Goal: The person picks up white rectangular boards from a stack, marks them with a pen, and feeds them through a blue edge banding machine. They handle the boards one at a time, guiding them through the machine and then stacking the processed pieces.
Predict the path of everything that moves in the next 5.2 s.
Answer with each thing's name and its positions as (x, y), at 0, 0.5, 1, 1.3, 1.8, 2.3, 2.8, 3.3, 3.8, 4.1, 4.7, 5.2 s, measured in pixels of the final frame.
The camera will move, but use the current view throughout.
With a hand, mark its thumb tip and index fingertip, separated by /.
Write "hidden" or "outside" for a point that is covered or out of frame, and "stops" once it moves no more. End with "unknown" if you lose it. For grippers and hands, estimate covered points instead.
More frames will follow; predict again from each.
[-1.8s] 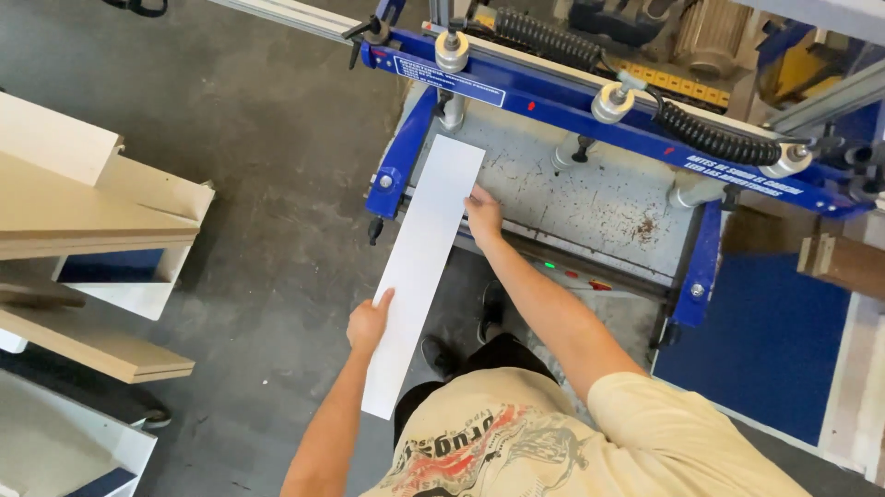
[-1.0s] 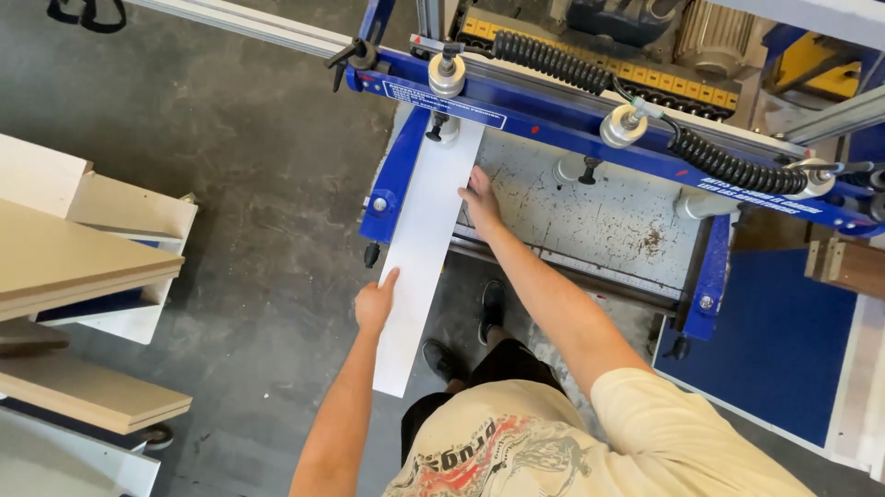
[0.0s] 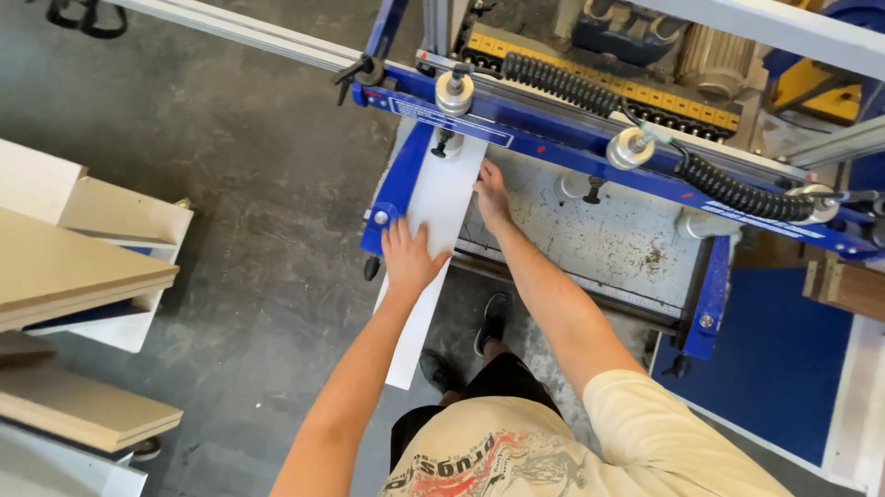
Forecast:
wide white rectangular board: (434, 242) (428, 245) (433, 220) (436, 218) (434, 227) (437, 240) stops
left hand: (449, 257)/(423, 227) (464, 214)/(443, 180) (471, 204)/(449, 176) (476, 200)/(450, 166) (474, 205)/(452, 170) (473, 211)/(451, 182) stops
right hand: (471, 189)/(485, 161) (473, 190)/(478, 163) (466, 184)/(473, 175) (461, 179)/(466, 175) (471, 186)/(472, 170) stops

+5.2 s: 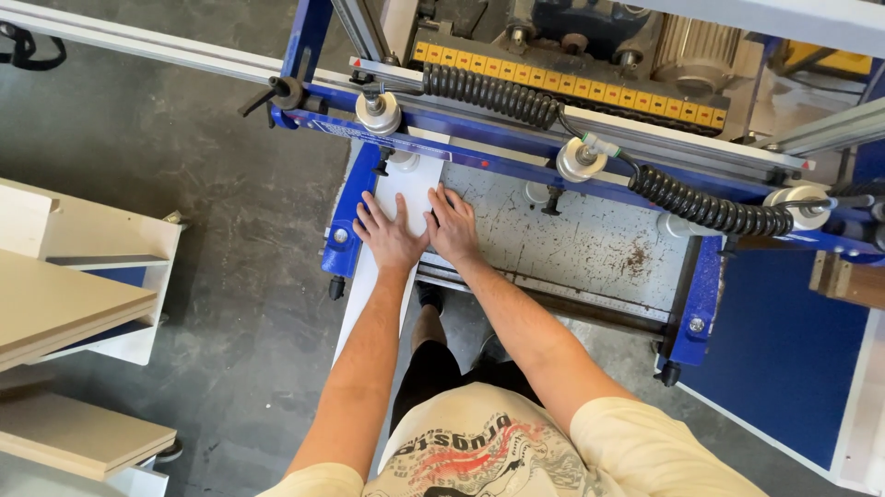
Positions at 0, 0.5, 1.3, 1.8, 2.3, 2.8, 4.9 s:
wide white rectangular board: (387, 262) (386, 262) (393, 262) (389, 263) (385, 362) (480, 439) (599, 436)
left hand: (427, 221)/(400, 198) (427, 219)/(399, 197) (412, 240)/(381, 214) (363, 294)/(355, 312) (351, 378)/(325, 378) (462, 428)/(431, 400) (584, 376)/(587, 351)
right hand: (424, 211)/(429, 187) (423, 211)/(429, 188) (425, 214)/(428, 192) (419, 231)/(431, 203) (422, 362)/(425, 344) (537, 465)/(570, 437) outside

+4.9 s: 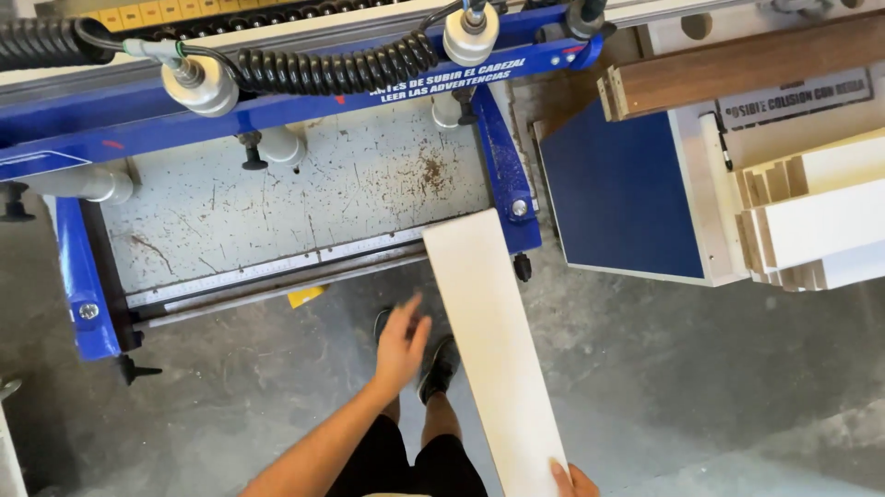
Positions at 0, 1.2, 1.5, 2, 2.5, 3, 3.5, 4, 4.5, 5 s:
wide white rectangular board: (498, 366) (467, 286) (458, 256) (454, 238) (454, 239) (458, 233) stops
left hand: (426, 322)/(420, 296) (436, 196)/(411, 182) (435, 186)/(406, 160) (429, 166)/(400, 142) (428, 165)/(399, 142) (427, 172)/(404, 148) (422, 167)/(403, 145) stops
right hand: (554, 460)/(550, 486) (514, 364)/(513, 381) (506, 343)/(507, 360) (497, 318)/(497, 335) (422, 277)/(473, 221) (430, 267)/(475, 219) (431, 261)/(474, 217) (431, 265)/(472, 218) stops

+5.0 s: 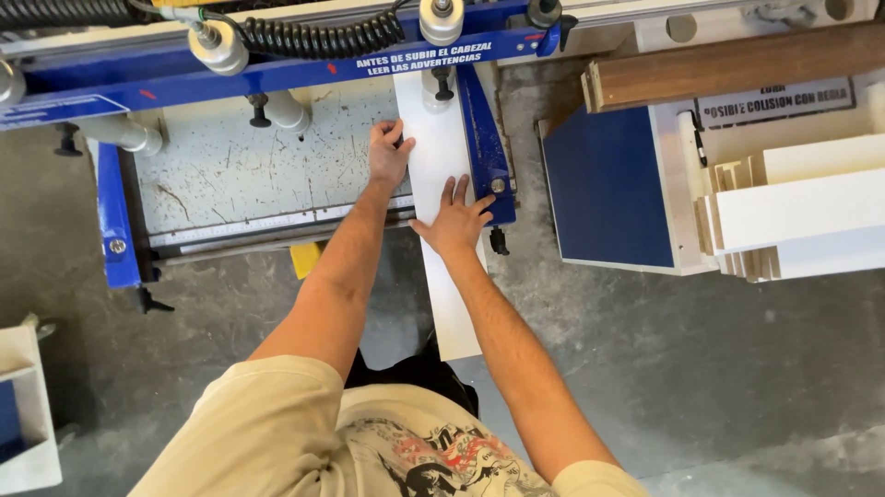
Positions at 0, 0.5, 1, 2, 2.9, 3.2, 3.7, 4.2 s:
right hand: (413, 223)/(454, 181) (474, 258)/(492, 254) (472, 286)/(469, 307) stops

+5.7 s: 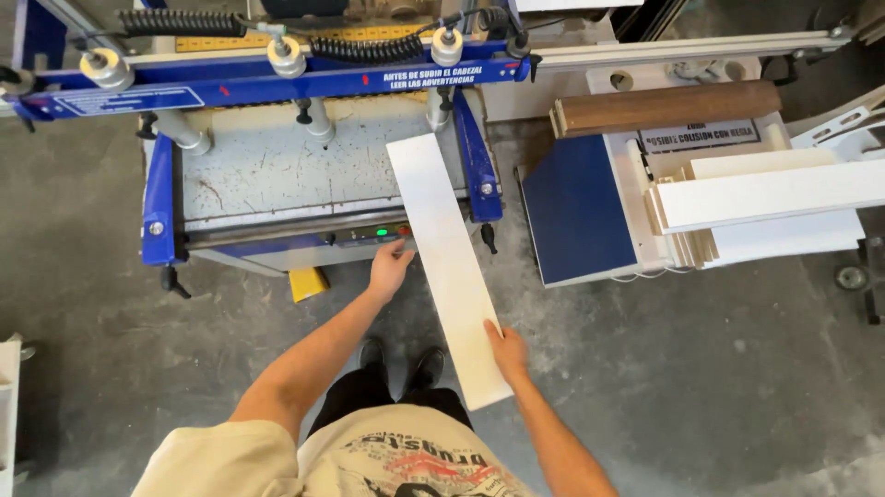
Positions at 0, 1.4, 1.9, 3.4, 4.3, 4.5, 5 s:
wide white rectangular board: (448, 269) (547, 323) (653, 174) (606, 135) (629, 114) stops
narrow white rectangular board: (777, 195) (777, 195) (777, 195) (777, 195) (813, 143) (754, 113) (628, 246)
left hand: (413, 249)/(404, 240) (476, 249)/(455, 214) (545, 169)/(538, 177) (621, 127)/(596, 118) (767, 165)/(786, 119) (770, 190)/(773, 165) (623, 346)/(596, 335)
right hand: (484, 322)/(492, 339) (672, 438)/(692, 437) outside (807, 122)/(805, 107) (852, 168)/(877, 114) (857, 165)/outside (758, 327)/(717, 314)

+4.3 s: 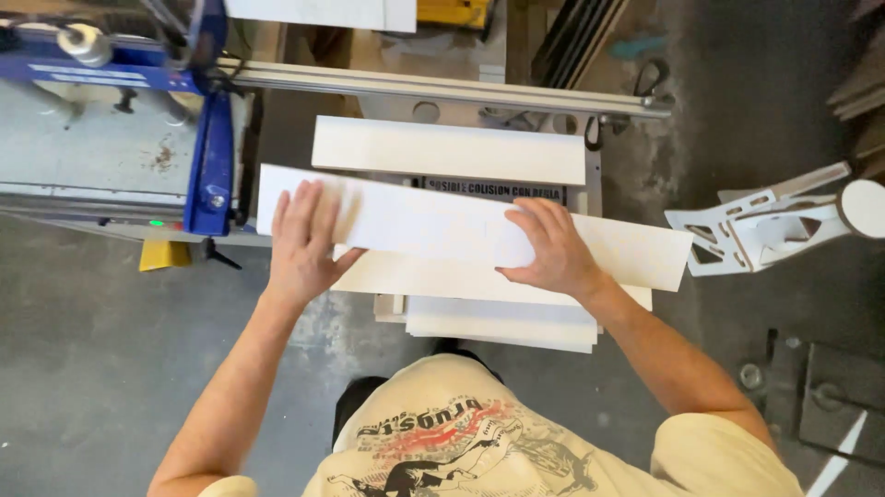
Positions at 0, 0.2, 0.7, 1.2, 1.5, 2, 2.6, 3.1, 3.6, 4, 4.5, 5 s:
narrow white rectangular board: (470, 229) (305, 186) outside outside outside outside outside outside outside stops
left hand: (364, 244)/(339, 198) (278, 276)/(232, 249) (76, 409)/(79, 389) outside outside outside outside outside outside outside outside outside
right hand: (499, 268)/(505, 213) (395, 270)/(403, 203) outside outside outside outside outside outside outside outside outside outside

